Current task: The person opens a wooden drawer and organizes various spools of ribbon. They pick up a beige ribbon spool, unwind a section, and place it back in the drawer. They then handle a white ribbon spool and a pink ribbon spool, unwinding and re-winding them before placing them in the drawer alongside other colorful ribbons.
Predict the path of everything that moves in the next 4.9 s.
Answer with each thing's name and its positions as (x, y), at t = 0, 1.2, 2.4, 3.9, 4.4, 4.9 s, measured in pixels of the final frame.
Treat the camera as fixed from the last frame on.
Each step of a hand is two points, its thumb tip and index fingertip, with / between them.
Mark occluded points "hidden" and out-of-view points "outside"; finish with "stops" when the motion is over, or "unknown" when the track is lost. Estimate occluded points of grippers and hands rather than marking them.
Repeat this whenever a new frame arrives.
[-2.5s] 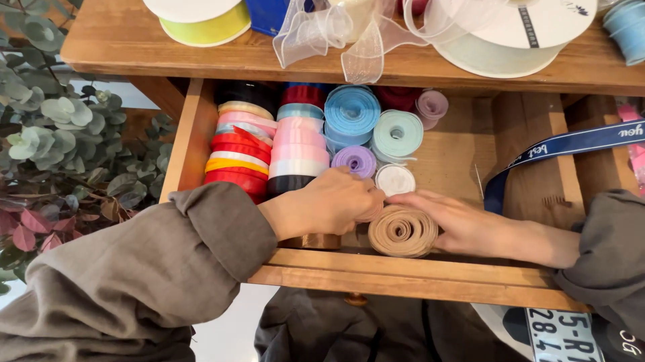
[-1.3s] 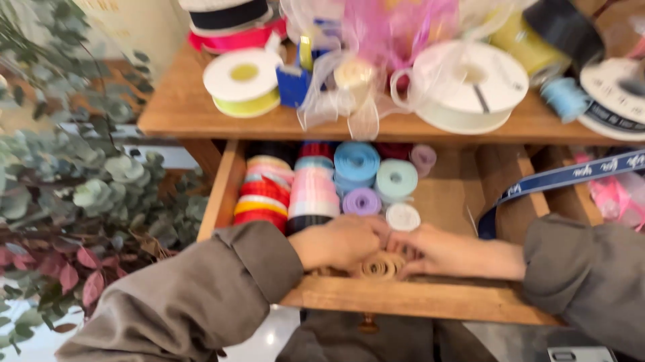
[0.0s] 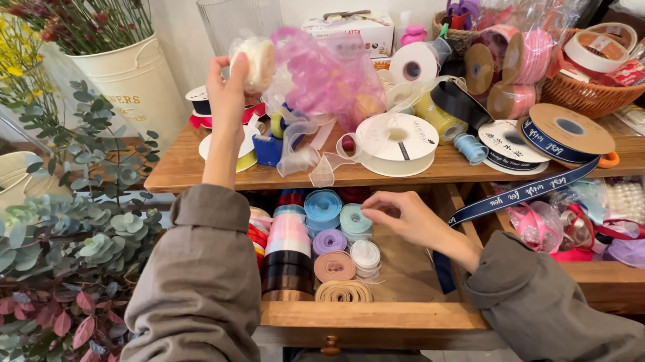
cream ribbon roll: (254, 63) (337, 95) stops
wooden drawer of tangled ribbons: (569, 236) outside outside outside outside outside
left hand: (243, 57)/(240, 67) (507, 210)/(545, 176) (519, 165)/(524, 172) (515, 168)/(517, 170) (536, 193)/(536, 183) (512, 182)/(508, 178)
right hand: (365, 213)/(361, 214) (554, 257)/(561, 279) (644, 220)/(639, 219) (629, 294)/(643, 315) outside outside

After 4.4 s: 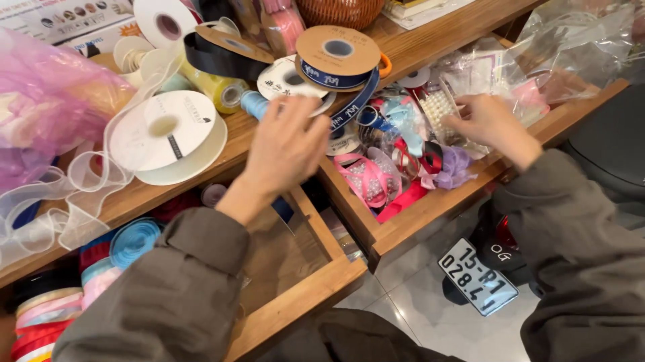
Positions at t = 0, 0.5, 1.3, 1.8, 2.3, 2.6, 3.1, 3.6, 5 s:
cream pearl string spool: (439, 111) (475, 62) (116, 60) (14, 80) (73, 208) (63, 201) (86, 240) (180, 285) (233, 227)
navy ribbon with white lettering: (351, 109) (351, 109) (351, 109) (351, 109) (351, 109) (351, 109) (351, 109) (351, 109) (307, 65)
left hand: (328, 132)/(322, 123) (274, 146)/(268, 144) (144, 91)/(166, 50) (60, 84)/(134, 98) (20, 206)/(60, 228) (126, 194)/(148, 195) (181, 231)/(159, 237) (153, 230)/(157, 222) (240, 182)/(232, 204)
right hand: (444, 115)/(450, 110) (505, 44)/(496, 35) (232, 25)/outside (30, 36)/(45, 43) (214, 151)/(203, 131) (186, 146)/(141, 72) (181, 214)/(171, 190) (221, 190)/(212, 218) (275, 30)/(284, 60)

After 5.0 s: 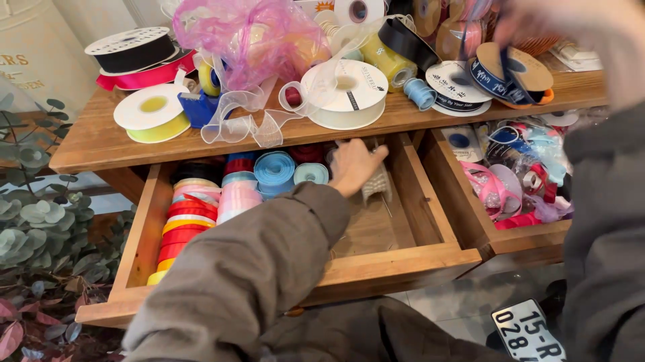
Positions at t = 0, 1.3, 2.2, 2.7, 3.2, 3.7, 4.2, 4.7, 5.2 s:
cream pearl string spool: (375, 179) (388, 152) stops
white bead string spool: (496, 190) (496, 190) (496, 190) (496, 190) (558, 134) (605, 117) outside (603, 104) (434, 112)
navy ribbon with white lettering: (504, 65) (538, 57) stops
clear bag of tangled ribbons: (529, 151) (529, 151) (564, 149) (567, 151) (562, 148) (557, 144) stops
left hand: (383, 149)/(365, 165) (393, 184)/(354, 155) (516, 173)/(529, 176) (519, 164)/(521, 168) (559, 104)/(565, 106) (581, 91)/(590, 91) (644, 104)/(616, 89) (543, 47)/(522, 76) (424, 135)/(406, 143)
right hand: (496, 28)/(483, 56) (608, 125)/(586, 131) (610, 162)/(610, 127) (604, 143)/(584, 120) (584, 135)/(564, 96) (606, 109)/(610, 62) outside (630, 77)/(595, 52) (442, 106)/(443, 66)

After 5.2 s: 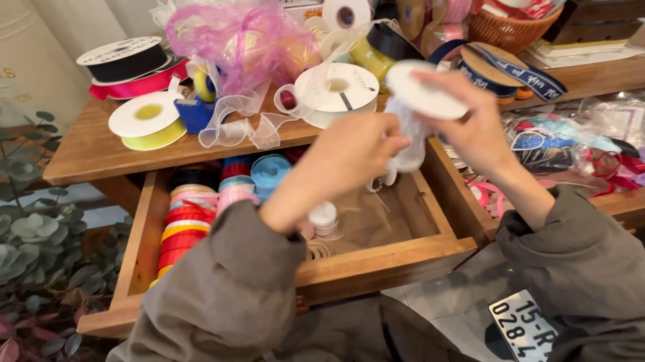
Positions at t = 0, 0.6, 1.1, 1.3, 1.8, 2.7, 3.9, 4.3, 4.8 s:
white bead string spool: (414, 116) (381, 135) (387, 174) (390, 179) (407, 161) (376, 163) (381, 211) stops
pink satin ribbon spool: (478, 190) (478, 190) (478, 190) (478, 190) (478, 190) (478, 190) (478, 190) (473, 183) (467, 176)
left hand: (407, 137)/(391, 146) (374, 179)/(390, 179) (377, 221)/(388, 222) (361, 207)/(353, 190) (371, 186)/(376, 209) (380, 204)/(390, 208) (382, 231)/(376, 238) (371, 232)/(364, 239) (369, 235)/(364, 233)
right hand: (422, 109)/(421, 72) (407, 119)/(400, 97) (392, 168)/(388, 142) (400, 162)/(395, 144) (415, 163)/(408, 132) (386, 161)/(399, 135) (468, 177)/(454, 173) (469, 212)/(461, 200) (477, 190)/(464, 186)

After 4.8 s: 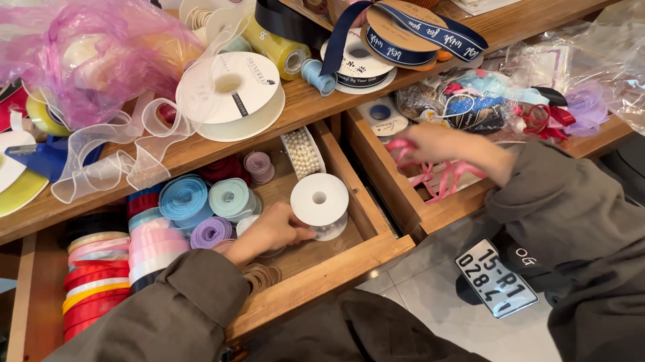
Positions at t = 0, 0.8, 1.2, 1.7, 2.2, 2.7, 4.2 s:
pink satin ribbon spool: (401, 151) (374, 31) (182, 36) (133, 193) (213, 215) (207, 207) (206, 216)
left hand: (311, 236)/(307, 233) (369, 49)/(364, 29) (184, 52)/(164, 34) (138, 184)/(124, 169) (194, 219)/(188, 203) (189, 212)/(185, 197) (193, 209)/(185, 187)
right hand: (413, 164)/(401, 161) (392, 45)/(366, 10) (322, 111)/(280, 81) (164, 186)/(153, 181) (236, 212)/(235, 210) (231, 203)/(228, 197) (221, 209)/(216, 202)

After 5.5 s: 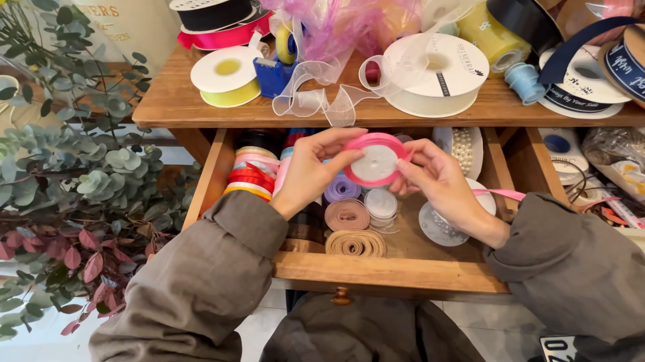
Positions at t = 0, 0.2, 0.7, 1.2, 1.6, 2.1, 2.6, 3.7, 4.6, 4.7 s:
pink satin ribbon spool: (375, 160) (377, 170) (390, 157) (385, 165) (391, 149) (390, 163) (383, 152) (433, 166) (462, 150) (457, 140)
left hand: (365, 153)/(368, 127) (369, 157)/(371, 131) (367, 152)/(369, 130) (373, 155)/(374, 127) (371, 153)/(371, 125) (370, 158)/(373, 138) (365, 151)/(365, 127) (307, 120)/(304, 124) (399, 147)/(408, 112) (416, 130)/(427, 106)
right hand: (399, 165)/(394, 151) (397, 166)/(391, 151) (398, 166)/(392, 153) (400, 162)/(397, 157) (410, 154)/(405, 152) (400, 165)/(403, 142) (405, 160)/(400, 154) (427, 157)/(413, 133) (446, 153)/(431, 124) (440, 139)/(434, 109)

